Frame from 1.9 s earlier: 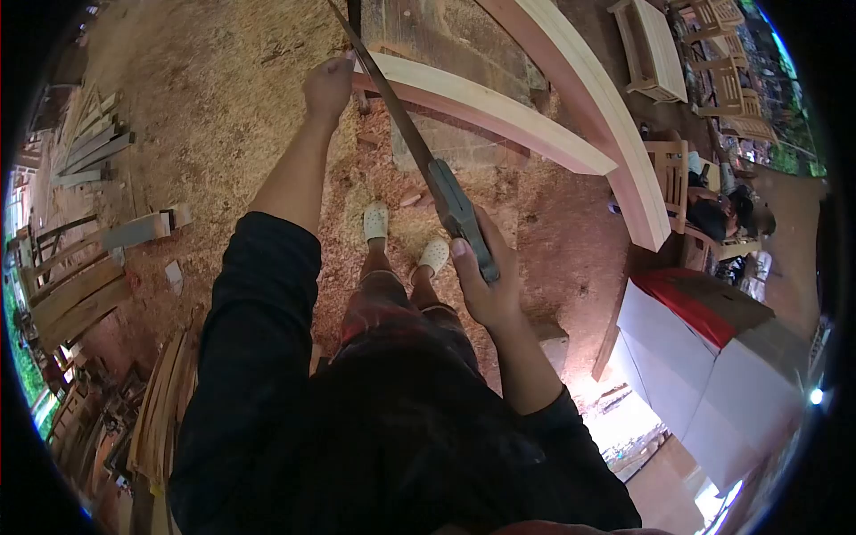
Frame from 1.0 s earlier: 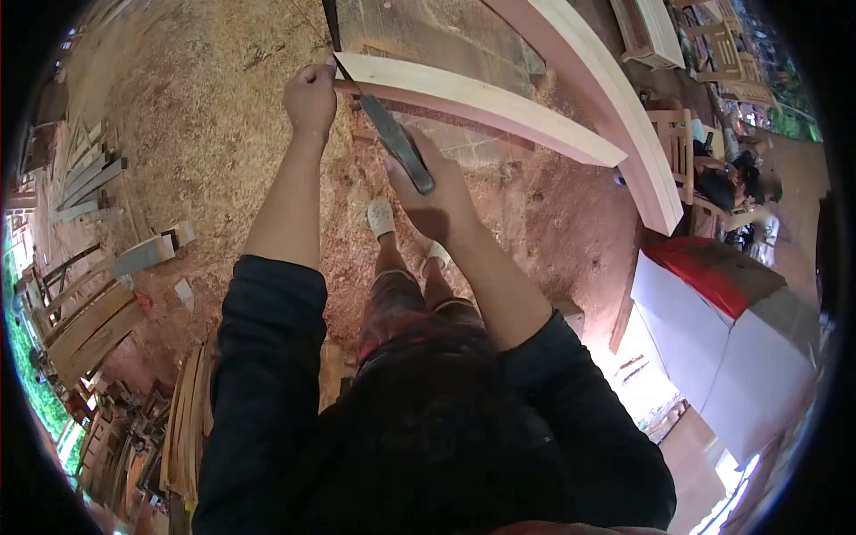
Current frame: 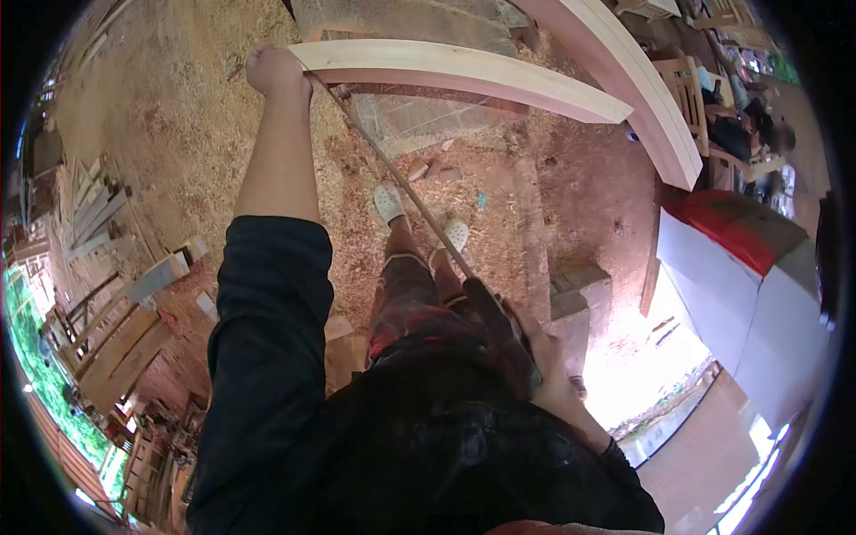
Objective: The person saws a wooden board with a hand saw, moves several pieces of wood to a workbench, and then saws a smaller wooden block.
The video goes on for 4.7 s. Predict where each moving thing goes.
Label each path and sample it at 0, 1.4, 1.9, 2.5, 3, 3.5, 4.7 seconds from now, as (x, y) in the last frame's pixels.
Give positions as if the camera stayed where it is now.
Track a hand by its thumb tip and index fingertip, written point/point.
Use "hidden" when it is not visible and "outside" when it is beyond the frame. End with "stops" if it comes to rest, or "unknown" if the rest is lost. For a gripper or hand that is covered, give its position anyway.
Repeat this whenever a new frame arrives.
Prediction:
hand saw with dark grey handle: (435, 227) (299, 65) (368, 137) (428, 219) (356, 119) (327, 97) (315, 64)
right hand: (497, 341)/(505, 301) (322, 127)/(342, 95) (411, 210)/(410, 174) (486, 329)/(498, 282) (388, 195)/(398, 146) (356, 157)/(366, 120) (353, 116)/(360, 74)

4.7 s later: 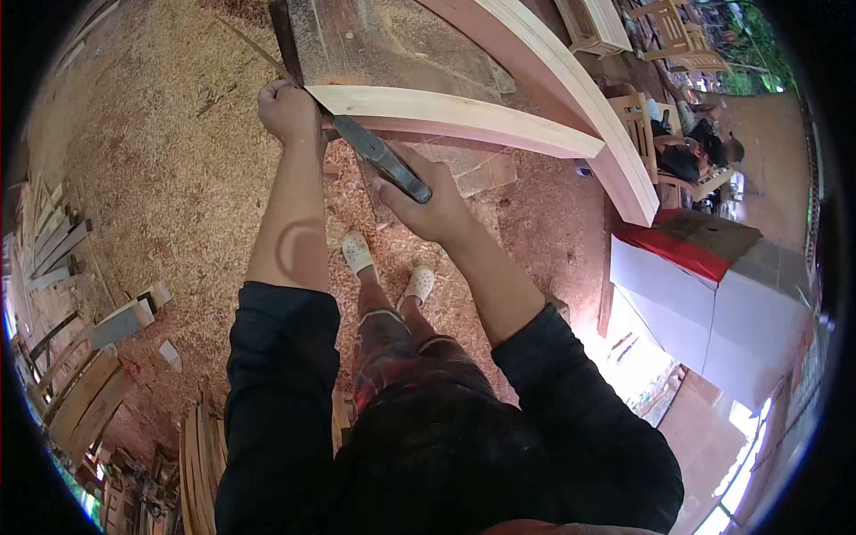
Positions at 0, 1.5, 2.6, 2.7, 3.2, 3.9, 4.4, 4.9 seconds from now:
hand saw with dark grey handle: (345, 127) (331, 111) (476, 279) (467, 263) (407, 195) (367, 147) (347, 125) (466, 263)
left hand: (291, 89)/(296, 82) (304, 109)/(302, 104) (300, 106)/(298, 103) (302, 103)/(299, 103) (298, 104)/(300, 106) (294, 101)/(296, 100) (301, 101)/(305, 102) (301, 102)/(302, 102)
right hand: (384, 187)/(388, 143) (352, 168)/(356, 140) (523, 351)/(525, 311) (515, 338)/(518, 298) (440, 264)/(438, 219) (397, 216)/(406, 171) (380, 188)/(379, 154) (515, 346)/(520, 295)

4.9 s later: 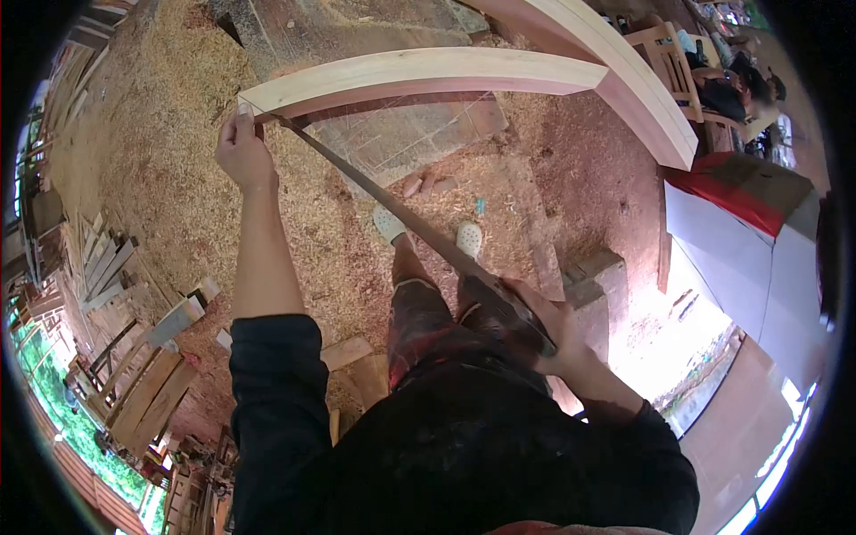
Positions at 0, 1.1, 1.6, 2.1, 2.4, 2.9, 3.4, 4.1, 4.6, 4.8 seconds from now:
hand saw with dark grey handle: (428, 234) (238, 113) (384, 202) (366, 194) (363, 152) (384, 188) (268, 133) (271, 132) (421, 219) (247, 113)
right hand: (496, 327)/(496, 267) (266, 157)/(272, 122) (434, 272)/(428, 225) (420, 265)/(414, 220) (414, 214)/(404, 182) (443, 265)/(430, 225) (277, 166)/(287, 130) (281, 167)/(289, 135) (475, 292)/(469, 246) (303, 163)/(294, 115)

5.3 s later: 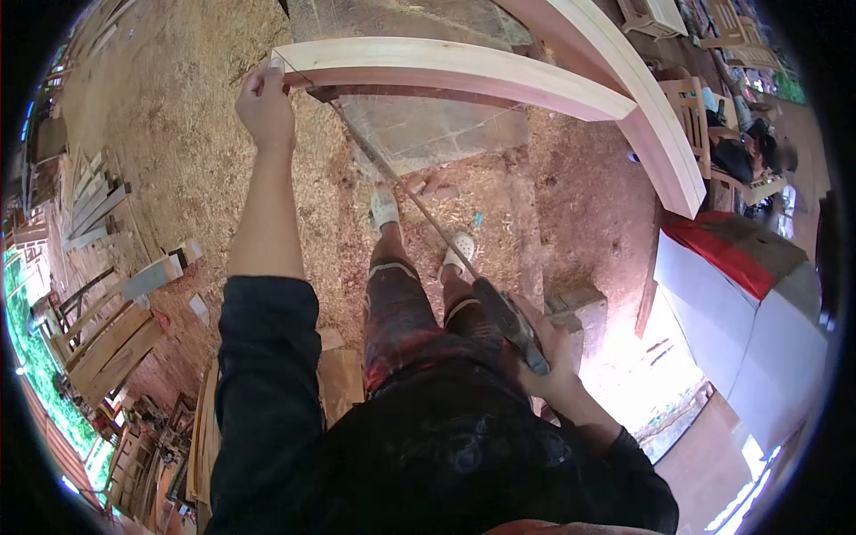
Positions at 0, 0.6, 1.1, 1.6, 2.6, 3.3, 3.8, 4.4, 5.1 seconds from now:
hand saw with dark grey handle: (435, 225) (299, 78) (302, 91) (303, 91) (440, 236) (453, 239) (306, 108) (309, 87) (284, 70)
left hand: (275, 66)/(278, 64) (276, 66)/(280, 69) (289, 79)/(280, 76) (288, 74)/(281, 77) (279, 66)/(282, 69) (277, 71)/(286, 70) (274, 67)/(282, 69) (266, 59)/(276, 71) (272, 50)/(272, 48)
right hand: (504, 338)/(511, 289) (335, 137)/(343, 83) (344, 156)/(356, 110) (350, 160)/(358, 114) (493, 356)/(509, 299) (494, 343)/(508, 295) (323, 153)/(338, 123) (291, 113)/(311, 94) (313, 122)/(322, 93)

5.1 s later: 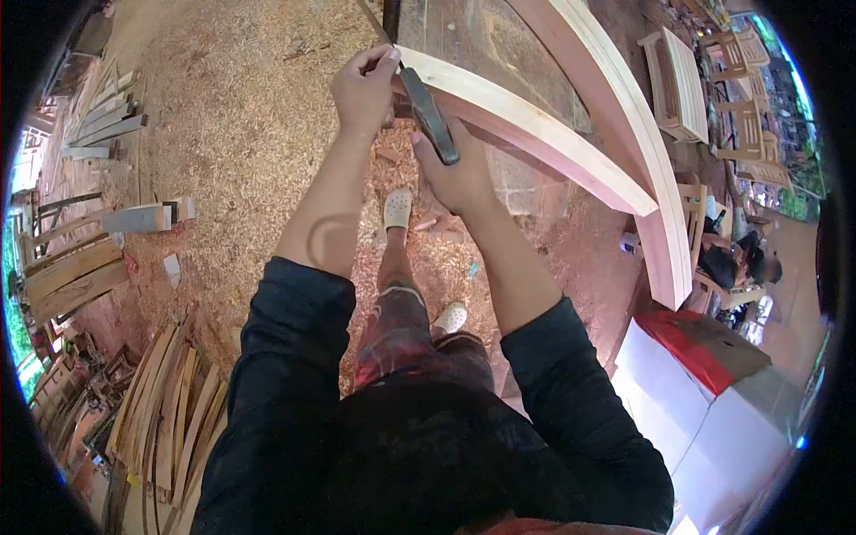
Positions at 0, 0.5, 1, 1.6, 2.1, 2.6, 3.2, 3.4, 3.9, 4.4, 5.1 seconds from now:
hand saw with dark grey handle: (408, 78) (415, 66) (415, 97) (433, 125) (426, 114) (489, 267) (492, 268) (484, 247) (480, 262) (433, 108) (433, 74)
left hand: (395, 51)/(390, 49) (398, 48)/(394, 47) (396, 70)/(395, 65) (395, 64)/(391, 59) (390, 68)/(392, 66) (392, 65)/(395, 70) (386, 62)/(388, 60) stops
right hand: (419, 139)/(429, 115) (418, 121)/(430, 103) (423, 158)/(441, 132) (449, 195)/(466, 161) (435, 173)/(447, 152) (521, 369)/(537, 333) (503, 343)/(506, 307) (500, 318)/(513, 277) (498, 342)/(513, 300) (451, 192)/(456, 157) (437, 139)/(439, 93)

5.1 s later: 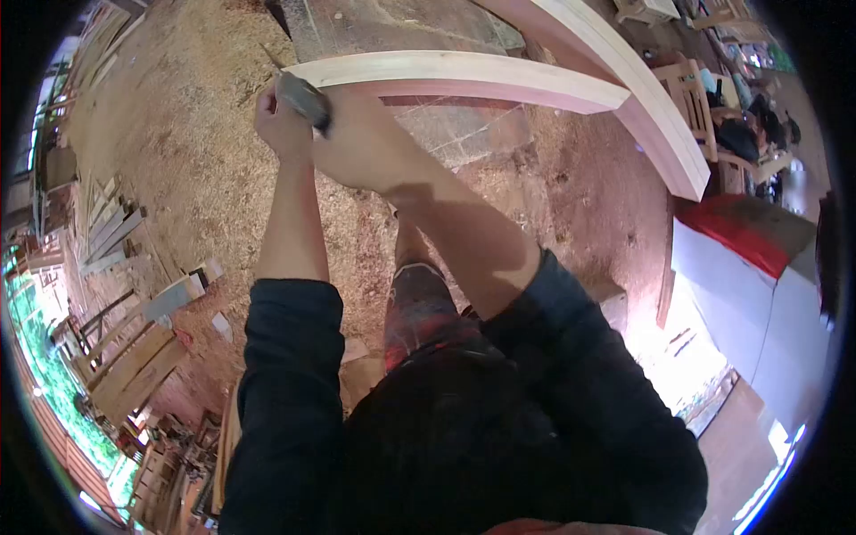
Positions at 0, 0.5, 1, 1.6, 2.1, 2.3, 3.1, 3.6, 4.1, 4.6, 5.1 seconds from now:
hand saw with dark grey handle: (289, 86) (369, 140) (461, 237) (458, 233) (297, 89) (299, 90) (317, 113) (289, 85) (365, 140) (453, 214) (442, 215)
right hand: (319, 138)/(309, 95) (422, 202)/(415, 156) (516, 310)/(514, 265) (498, 306)/(495, 257) (340, 145)/(341, 113) (342, 144)/(345, 101) (361, 158)/(361, 111) (327, 147)/(341, 109) (396, 192)/(400, 160) (497, 297)/(500, 260) (480, 281)/(485, 239)

